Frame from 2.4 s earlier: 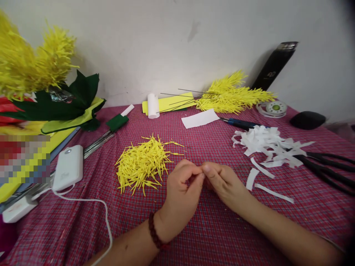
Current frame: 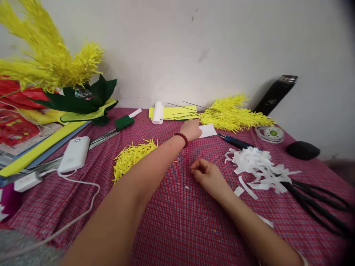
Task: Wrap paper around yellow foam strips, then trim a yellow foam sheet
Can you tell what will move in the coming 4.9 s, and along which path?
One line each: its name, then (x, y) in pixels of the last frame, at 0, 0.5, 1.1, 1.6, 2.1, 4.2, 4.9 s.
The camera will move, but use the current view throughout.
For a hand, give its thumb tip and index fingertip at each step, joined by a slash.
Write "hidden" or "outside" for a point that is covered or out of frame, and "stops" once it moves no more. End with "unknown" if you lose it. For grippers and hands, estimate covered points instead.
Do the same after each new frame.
white rectangular paper strip: (206, 131) (206, 137) (205, 145) stops
white paper roll: (158, 112) (158, 112) (158, 112) (158, 111) (144, 107) (142, 117) (142, 117)
large folded yellow sheet: (174, 112) (174, 112) (174, 112) (174, 112) (174, 112) (254, 216) (203, 222)
right hand: (192, 171)/(192, 171) (193, 171)/(190, 171) (191, 168)/(189, 171) (191, 169)/(189, 174) (190, 169)/(189, 175) (202, 158)/(204, 152) (204, 152)/(202, 154)

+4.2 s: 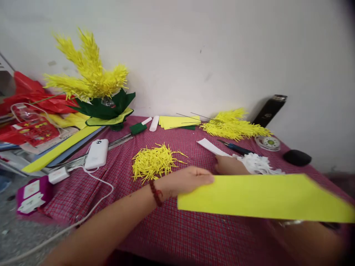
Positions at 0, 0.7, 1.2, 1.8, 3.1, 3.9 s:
large folded yellow sheet: (258, 197) (216, 212) (213, 213) (203, 209) (202, 208) (237, 227)
left hand: (215, 180)/(216, 190) (198, 207)/(198, 204) (201, 216)/(195, 208) (189, 184)/(195, 187) (193, 184)/(188, 188) outside
right hand: (210, 161)/(211, 156) (213, 155)/(211, 157) (183, 146)/(179, 143) (227, 231)/(213, 208) (240, 235)/(232, 235) (244, 249)/(224, 238)

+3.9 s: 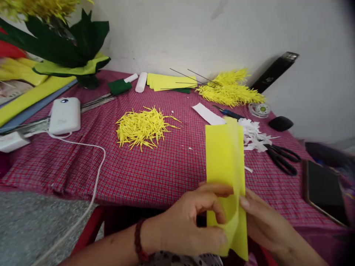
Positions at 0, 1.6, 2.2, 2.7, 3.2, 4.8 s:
large folded yellow sheet: (226, 181) (197, 143) (241, 21) (206, 107) (209, 135) (208, 155)
pile of thin yellow twisted strips: (141, 127) (141, 127) (141, 127) (130, 126) (134, 125) (134, 125)
left hand: (230, 241)/(228, 232) (228, 147)/(217, 142) (194, 137)/(192, 127) (156, 114)/(155, 117) (212, 186)/(205, 169) (177, 151)/(177, 145)

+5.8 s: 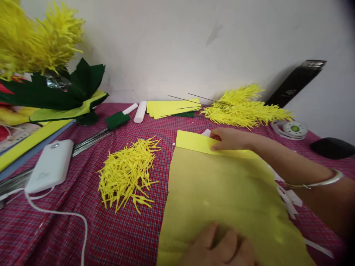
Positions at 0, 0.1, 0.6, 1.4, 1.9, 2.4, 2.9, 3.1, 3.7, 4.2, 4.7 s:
large folded yellow sheet: (225, 196) (226, 194) (217, 186) (213, 188) (220, 206) (218, 193) (214, 192) (215, 192) (219, 193) (213, 192) (218, 194)
left hand: outside/(251, 255) (243, 258)/(241, 243) (232, 244)/(228, 212) outside/(213, 217) outside (168, 259)/(165, 224) (164, 254)/(162, 223) (164, 255)/(160, 225) outside/(164, 233) (160, 262)/(163, 230) outside/(211, 249)
right hand: (214, 148)/(213, 144) (213, 146)/(212, 144) (201, 129)/(198, 124) (293, 263)/outside outside outside outside/(307, 247) outside/(305, 245) outside/(301, 245) outside/(299, 246) outside/(300, 248)

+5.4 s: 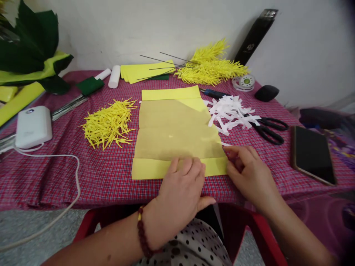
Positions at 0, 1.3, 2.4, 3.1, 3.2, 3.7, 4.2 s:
large folded yellow sheet: (176, 132) (178, 131) (167, 130) (165, 130) (165, 130) (169, 132) (169, 131)
blue and black utility knife: (215, 94) (215, 94) (215, 94) (213, 93) (212, 94) (265, 13) (265, 167)
left hand: (215, 200)/(206, 167) (160, 182)/(173, 168) (218, 200)/(224, 167) (196, 154)/(201, 143) (191, 149)/(194, 147) (185, 172)/(185, 162) (183, 163)/(179, 170)
right hand: (230, 160)/(225, 150) (214, 177)/(207, 160) unknown

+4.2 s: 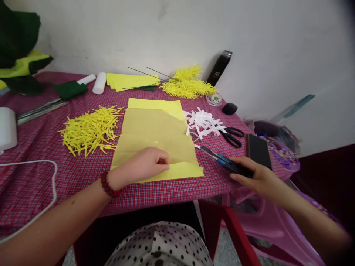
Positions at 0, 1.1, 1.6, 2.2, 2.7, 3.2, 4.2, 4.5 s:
large folded yellow sheet: (155, 137) (160, 139) (159, 138) (164, 137) (163, 136) stops
blue and black utility knife: (230, 165) (222, 169) (226, 176) (227, 176) (227, 176) (227, 176) (229, 184) (223, 176)
left hand: (168, 166)/(164, 173) (183, 176)/(172, 181) (183, 168)/(179, 165) (209, 210)/(211, 166) (191, 207)/(207, 179) (190, 201)/(195, 186) (193, 202)/(202, 169) (193, 205)/(204, 171)
right hand: (229, 172)/(225, 160) (226, 175)/(214, 163) (228, 181)/(215, 168) (228, 182)/(215, 168) (228, 182)/(216, 169) (228, 182)/(216, 169) (235, 194)/(225, 178) (226, 185)/(220, 173)

